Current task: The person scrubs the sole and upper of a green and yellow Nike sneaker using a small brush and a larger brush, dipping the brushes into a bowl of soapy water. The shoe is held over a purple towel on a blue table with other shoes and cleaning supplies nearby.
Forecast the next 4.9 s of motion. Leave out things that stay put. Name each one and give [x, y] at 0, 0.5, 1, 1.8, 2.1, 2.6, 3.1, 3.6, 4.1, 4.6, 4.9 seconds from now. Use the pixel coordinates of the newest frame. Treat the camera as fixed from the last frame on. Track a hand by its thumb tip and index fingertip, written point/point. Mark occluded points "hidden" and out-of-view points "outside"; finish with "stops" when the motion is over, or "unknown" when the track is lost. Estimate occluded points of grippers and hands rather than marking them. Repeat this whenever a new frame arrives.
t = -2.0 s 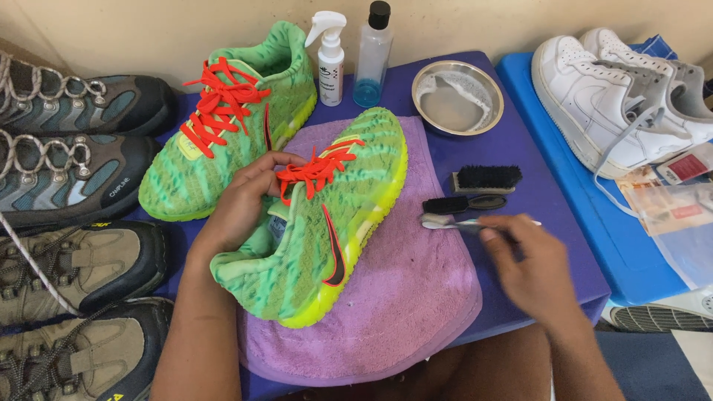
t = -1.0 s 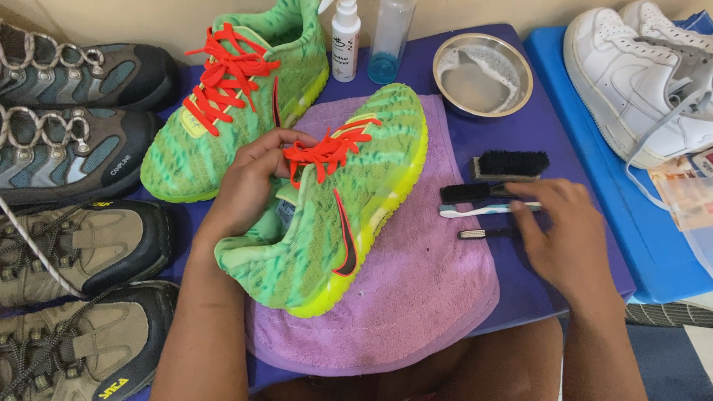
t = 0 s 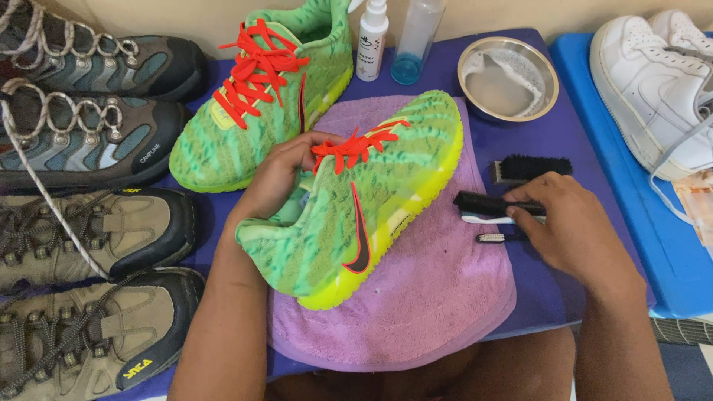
green and yellow Nike sneaker with red laces: [359, 203] [358, 203] [359, 203] [361, 204] [361, 204] [361, 201] [367, 218] [365, 217] [365, 217] [368, 216] [370, 214]
black handled shoe brush: [498, 206] [550, 94] [522, 103] [529, 101] [520, 109] [522, 129] [451, 215] [448, 217] [420, 257] [432, 228] [427, 232]
left hand: [310, 167]/[341, 152] [308, 165]/[323, 169] [310, 166]/[323, 172] [309, 169]/[329, 169] [311, 168]/[337, 162] [331, 161]/[349, 154] [338, 171]/[368, 152] [343, 169]/[369, 162] [345, 169]/[367, 164] [349, 167]/[370, 163] [350, 164]/[373, 160]
right hand: [511, 214]/[505, 200] [561, 108]/[568, 95] [540, 123]/[534, 102] [540, 133]/[534, 117] [536, 144]/[522, 134] [539, 151]/[531, 138] [424, 226]/[467, 205] [423, 225]/[467, 208] [395, 272]/[435, 245] [409, 227]/[453, 217] [402, 232]/[445, 219]

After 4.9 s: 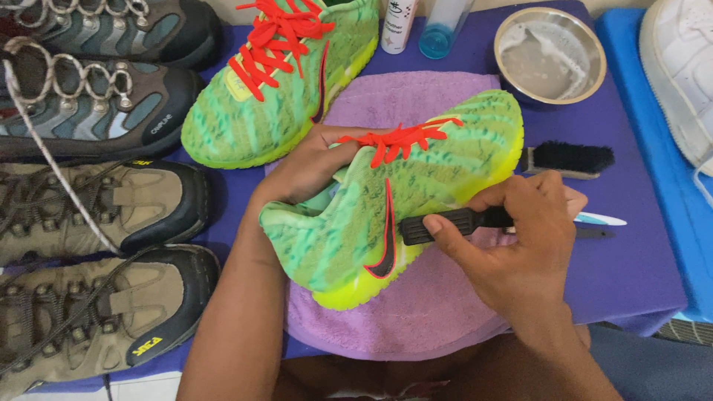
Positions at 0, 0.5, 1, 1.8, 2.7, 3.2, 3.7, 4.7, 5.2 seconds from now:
green and yellow Nike sneaker with red laces: [391, 200] [392, 201] [389, 202] [384, 203] [378, 202] stops
black handled shoe brush: [455, 223] [386, 295] [478, 204] [468, 201] [516, 172] [548, 139] [525, 167] [534, 158] [556, 127]
left hand: [373, 146]/[396, 143] [375, 151]/[399, 142] [372, 151]/[392, 146] [369, 170]/[396, 134] [375, 161]/[386, 152] [372, 159]/[382, 149] stops
right hand: [427, 221]/[475, 210] [352, 306]/[395, 288] [451, 203]/[488, 185] [415, 211]/[467, 186] [465, 182]/[517, 157] [508, 123]/[564, 124] [476, 162]/[529, 151] [492, 147]/[539, 142] [522, 100]/[576, 119]

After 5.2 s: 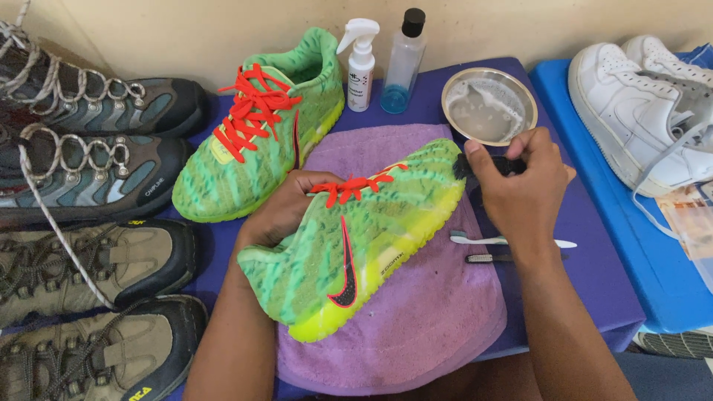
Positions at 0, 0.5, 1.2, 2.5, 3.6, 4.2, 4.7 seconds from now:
black handled shoe brush: [496, 166] [455, 230] [451, 244] [417, 275] [375, 282] [347, 302] [367, 312]
right hand: [465, 145]/[510, 158] [413, 232]/[471, 209] [419, 247]/[477, 240] [385, 287]/[444, 276] [328, 295]/[374, 277] [299, 311]/[349, 292] [320, 332]/[367, 306]

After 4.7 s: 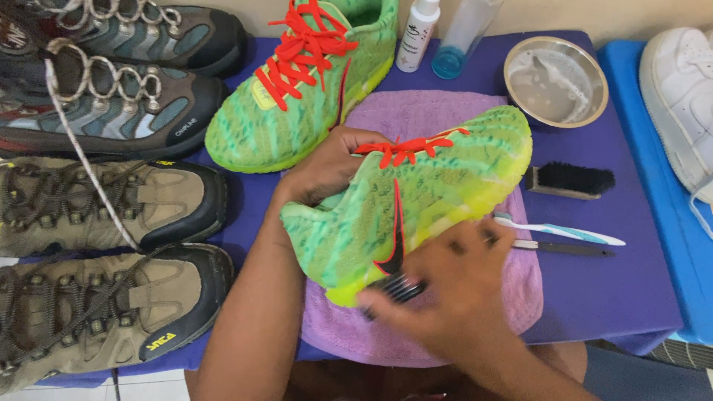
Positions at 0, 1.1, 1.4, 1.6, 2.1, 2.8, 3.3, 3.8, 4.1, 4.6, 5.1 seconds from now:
green and yellow Nike sneaker with red laces: [402, 206] [399, 206] [399, 206] [400, 205] [396, 207] [394, 207] [394, 207] [393, 207] [389, 212] stops
black handled shoe brush: [408, 286] [466, 237] [495, 205] [528, 179] [572, 150] [561, 153] [568, 148] [553, 174] [558, 172] [550, 161] [528, 183]
right hand: [355, 301]/[410, 281] [422, 245]/[484, 235] [446, 206]/[510, 199] [491, 162]/[559, 163] [547, 121]/[585, 144] [539, 127]/[571, 146] [548, 119]/[580, 147] [514, 154]/[556, 158] [513, 154]/[555, 160] [518, 144]/[554, 146] [488, 169]/[529, 171]

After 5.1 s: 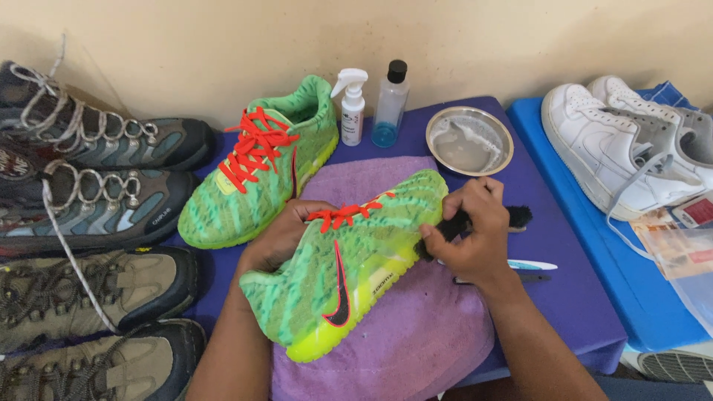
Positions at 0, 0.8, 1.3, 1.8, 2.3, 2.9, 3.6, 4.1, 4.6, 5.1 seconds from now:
green and yellow Nike sneaker with red laces: [344, 264] [346, 264] [347, 264] [347, 262] [349, 263] [352, 263] [355, 260] [358, 260] [357, 254] [356, 246]
black handled shoe brush: [450, 229] [478, 184] [458, 222] [450, 220] [448, 230] [449, 227] [366, 298] [404, 280] [390, 283] [384, 292]
left hand: [340, 226]/[346, 222] [342, 230]/[348, 222] [342, 229]/[348, 224] [341, 227]/[348, 221] [343, 226]/[348, 221] [343, 229]/[350, 223] [342, 226]/[348, 221] [344, 226]/[351, 219] [340, 219]/[345, 217] [337, 208]/[344, 204]
right hand: [416, 222]/[450, 219] [462, 173]/[478, 180] [427, 214]/[459, 211] [419, 210]/[449, 210] [419, 216]/[452, 222] [425, 212]/[453, 215] [334, 286]/[368, 287] [377, 270]/[404, 270] [360, 275]/[391, 273] [352, 284]/[386, 283]

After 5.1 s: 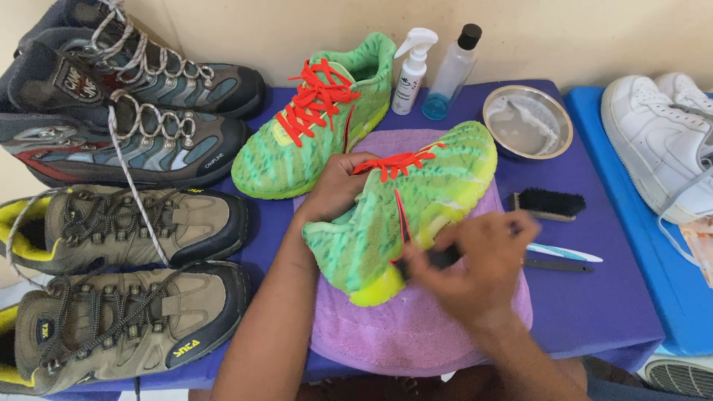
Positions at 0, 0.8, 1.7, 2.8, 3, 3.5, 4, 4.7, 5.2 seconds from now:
black handled shoe brush: [439, 257] [402, 281] [412, 283] [434, 243] [414, 271] [467, 212] [511, 198] [521, 179] [510, 189]
left hand: [386, 173]/[393, 170] [388, 175]/[391, 176] [390, 177]/[397, 157] [393, 176]/[399, 149] [392, 179]/[400, 149] [392, 179]/[397, 150] [395, 180]/[402, 155] [397, 176]/[408, 162] [396, 178]/[409, 165]
right hand: [405, 246]/[441, 249] [361, 266]/[397, 273] [372, 283]/[413, 275] [400, 236]/[435, 233] [372, 273]/[408, 260] [437, 198]/[467, 203] [496, 175]/[520, 189] [501, 158]/[524, 168] [479, 178]/[508, 176]

